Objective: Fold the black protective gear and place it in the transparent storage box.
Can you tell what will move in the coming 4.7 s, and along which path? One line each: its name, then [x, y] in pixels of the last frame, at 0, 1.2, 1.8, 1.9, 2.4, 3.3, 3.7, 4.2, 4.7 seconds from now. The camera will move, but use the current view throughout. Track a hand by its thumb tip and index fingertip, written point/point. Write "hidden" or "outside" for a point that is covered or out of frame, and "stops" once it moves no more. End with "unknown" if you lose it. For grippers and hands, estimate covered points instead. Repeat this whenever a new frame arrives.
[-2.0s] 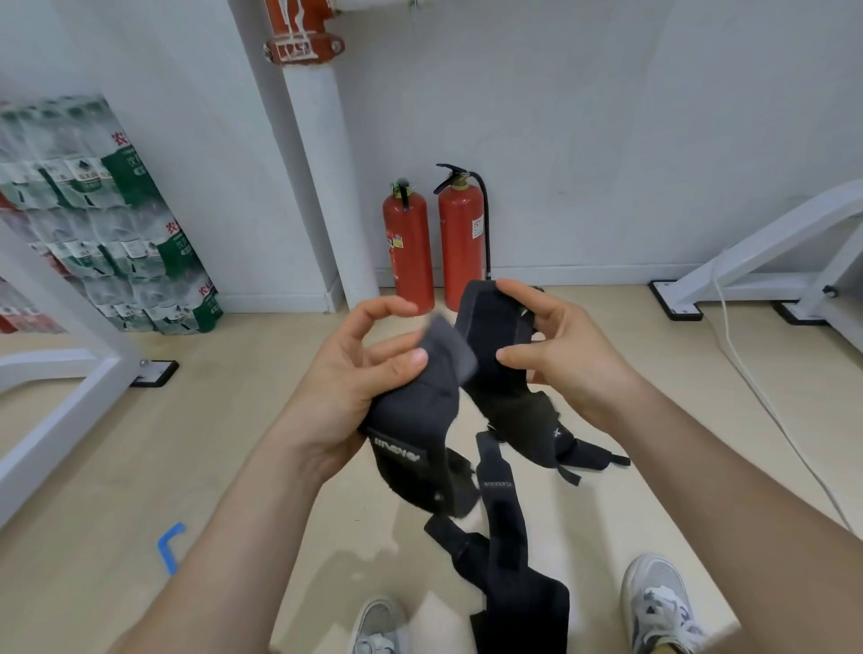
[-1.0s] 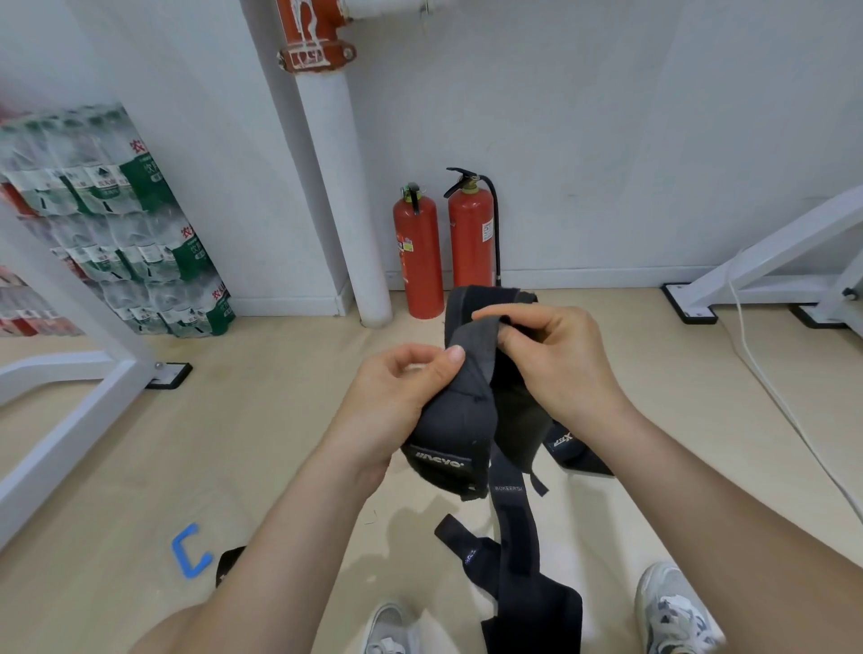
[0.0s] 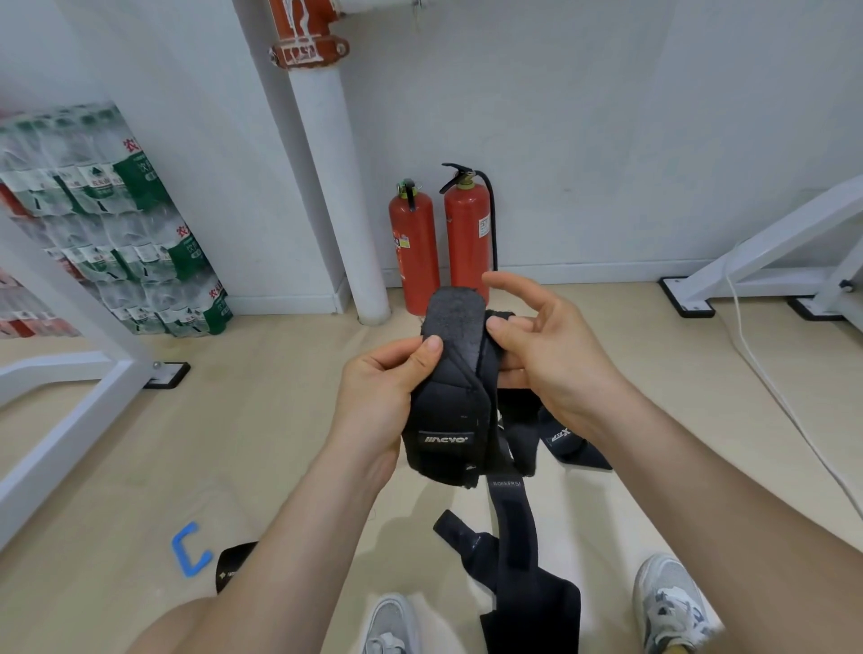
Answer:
black wrist wraps: [456, 391] [468, 398] [476, 433] [472, 430] [479, 406] [510, 411] [508, 407] [497, 395] [461, 402]
left hand: [438, 341]/[449, 346] [458, 340]/[450, 355] [454, 324]/[464, 322] [447, 325]/[456, 315] [451, 338]/[433, 299] [425, 308]/[407, 312] [486, 352]/[484, 333] [496, 366]/[501, 351] [446, 336]/[450, 324]
right hand: [489, 323]/[479, 277] [458, 328]/[472, 275] [463, 326]/[466, 282] [457, 332]/[456, 293] [460, 341]/[479, 341] [501, 373]/[478, 361] [497, 319]/[497, 307] [500, 318]/[524, 259] [475, 368]/[466, 298]

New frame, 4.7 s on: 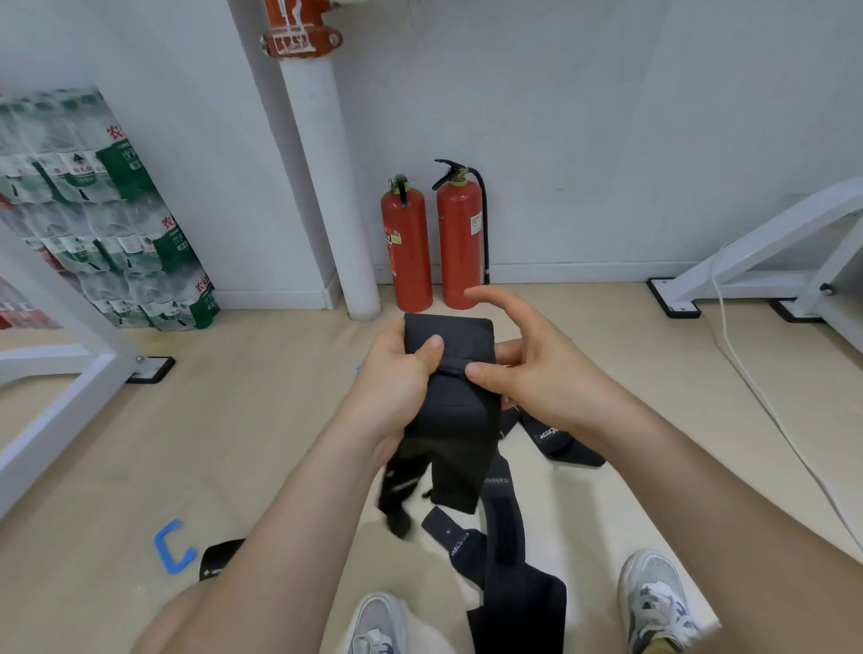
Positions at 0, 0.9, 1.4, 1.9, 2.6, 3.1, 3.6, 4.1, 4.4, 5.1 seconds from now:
black wrist wraps: [452, 398] [448, 379] [485, 380] [498, 377] [451, 346] [451, 337] [446, 333] [452, 337] [440, 345] [435, 321]
left hand: [438, 332]/[442, 320] [436, 326]/[437, 313] [504, 400]/[498, 379] [424, 436]/[422, 396] [419, 418]/[449, 368] [437, 382]/[443, 367] [426, 372]/[426, 363] [413, 420]/[419, 320] [435, 407]/[431, 381] [421, 353]/[403, 345]
right hand: [467, 364]/[458, 293] [466, 332]/[486, 301] [492, 316]/[490, 319] [557, 324]/[565, 313] [451, 358]/[473, 300] [449, 371]/[474, 286] [438, 375]/[470, 279] [460, 359]/[478, 284] [445, 378]/[461, 292] [441, 364]/[472, 272]

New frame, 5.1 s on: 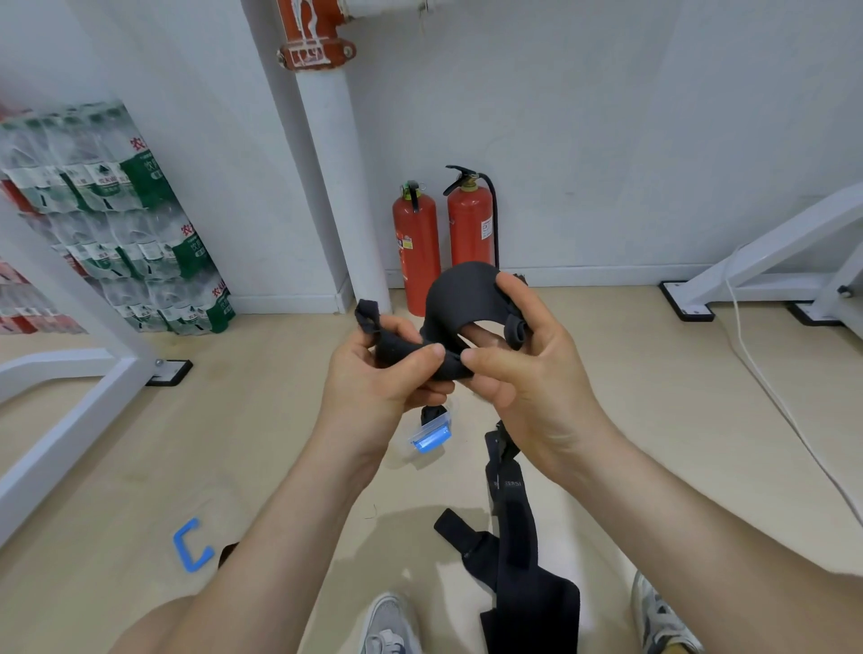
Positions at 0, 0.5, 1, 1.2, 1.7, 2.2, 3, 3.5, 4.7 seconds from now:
black wrist wraps: [452, 324] [444, 338] [443, 330] [443, 331] [436, 338] [441, 336] [444, 344] [440, 358] [433, 358]
left hand: [438, 354]/[421, 346] [464, 368]/[456, 364] [437, 356]/[416, 346] [445, 365]/[433, 347] [446, 377]/[434, 366] [448, 359]/[422, 346] [443, 357]/[410, 348] [445, 392]/[436, 358] [433, 352]/[402, 330]
right hand: [458, 365]/[487, 276] [459, 366]/[475, 303] [454, 367]/[476, 284] [451, 369]/[471, 289] [453, 367]/[465, 299] [449, 370]/[470, 289] [455, 372]/[464, 305] [456, 376]/[443, 328] [433, 395]/[447, 305]

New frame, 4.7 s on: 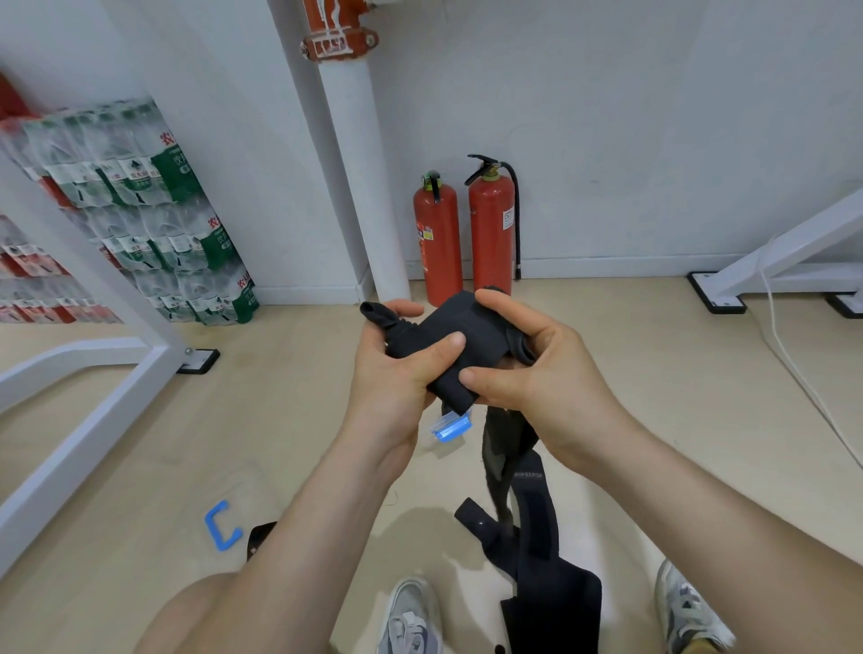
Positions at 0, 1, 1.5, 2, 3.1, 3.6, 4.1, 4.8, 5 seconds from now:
black wrist wraps: [461, 345] [474, 347] [471, 352] [482, 369] [475, 403] [503, 408] [558, 344] [522, 370] [493, 369]
left hand: [461, 340]/[430, 317] [457, 331]/[438, 324] [466, 333]/[465, 337] [484, 324]/[471, 365] [465, 318]/[448, 315] [477, 383]/[493, 392] [544, 506]/[569, 420] [436, 306]/[478, 286] [435, 305]/[438, 294]
right hand: [460, 382]/[475, 293] [482, 372]/[475, 301] [491, 350]/[467, 313] [481, 357]/[466, 342] [496, 485]/[474, 463] [528, 421]/[500, 381] [636, 288]/[580, 303] [588, 409]/[556, 373] [534, 424]/[501, 370]

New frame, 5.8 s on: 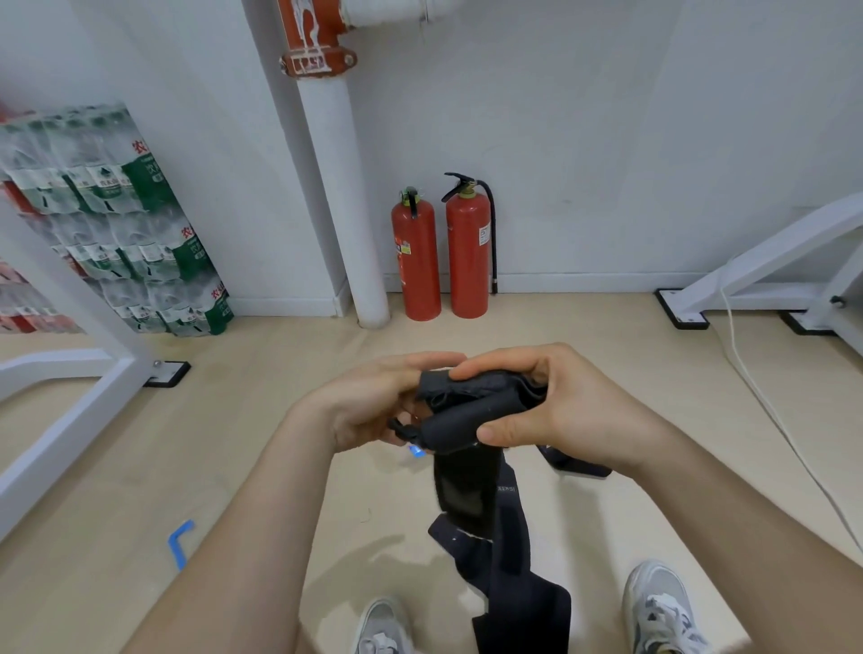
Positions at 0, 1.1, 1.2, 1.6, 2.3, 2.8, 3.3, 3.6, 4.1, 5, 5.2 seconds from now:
black wrist wraps: [469, 411] [502, 380] [505, 377] [508, 375] [494, 380] [482, 352] [485, 349] [526, 345] [517, 371] [508, 362] [501, 361]
left hand: [431, 386]/[469, 375] [479, 405]/[494, 372] [481, 403]/[494, 373] [484, 368]/[489, 357] [476, 346]/[470, 346] [484, 350]/[476, 333] [481, 331]/[461, 325] [498, 329]/[503, 353] [509, 362]/[502, 337] [506, 337]/[506, 312] [494, 326]/[486, 304]
right hand: [483, 435]/[452, 381] [514, 337]/[507, 308] [513, 340]/[504, 314] [510, 350]/[491, 321] [495, 408]/[466, 351] [514, 320]/[474, 345] [499, 346]/[485, 327] [497, 346]/[518, 305] [529, 344]/[495, 330] [525, 366]/[521, 313] [507, 377]/[491, 343]

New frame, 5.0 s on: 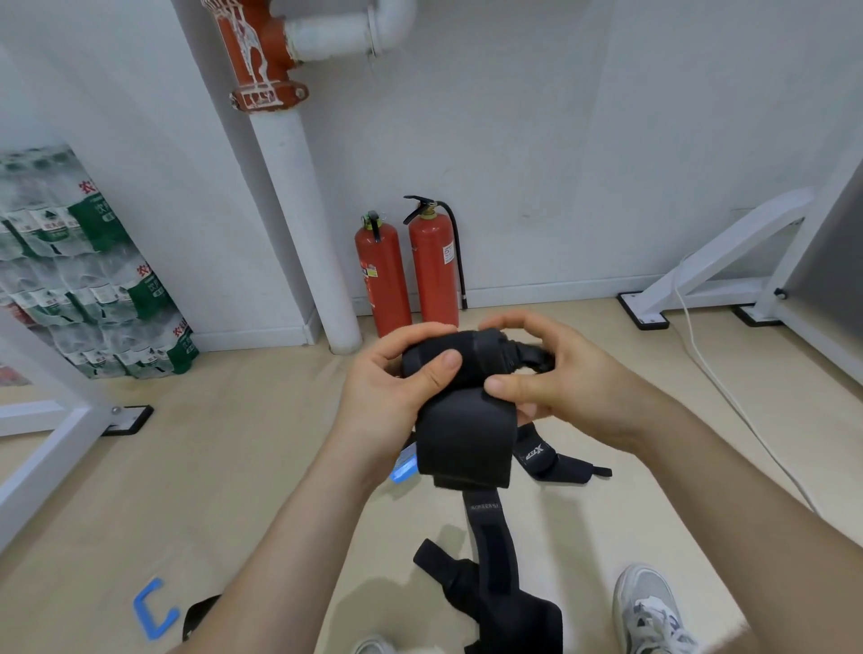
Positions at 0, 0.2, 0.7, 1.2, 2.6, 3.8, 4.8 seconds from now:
black wrist wraps: [465, 384] [459, 383] [473, 383] [483, 371] [471, 386] [490, 385] [487, 432]
left hand: [460, 360]/[459, 335] [448, 349]/[439, 328] [455, 366]/[472, 326] [426, 365]/[441, 341] [465, 359]/[455, 332] [463, 379]/[462, 353] [450, 462]/[475, 466]
right hand: [482, 386]/[475, 334] [466, 399]/[450, 366] [479, 334]/[453, 351] [493, 322]/[470, 327] [466, 353]/[455, 342] [500, 340]/[491, 352] [484, 375]/[480, 374]

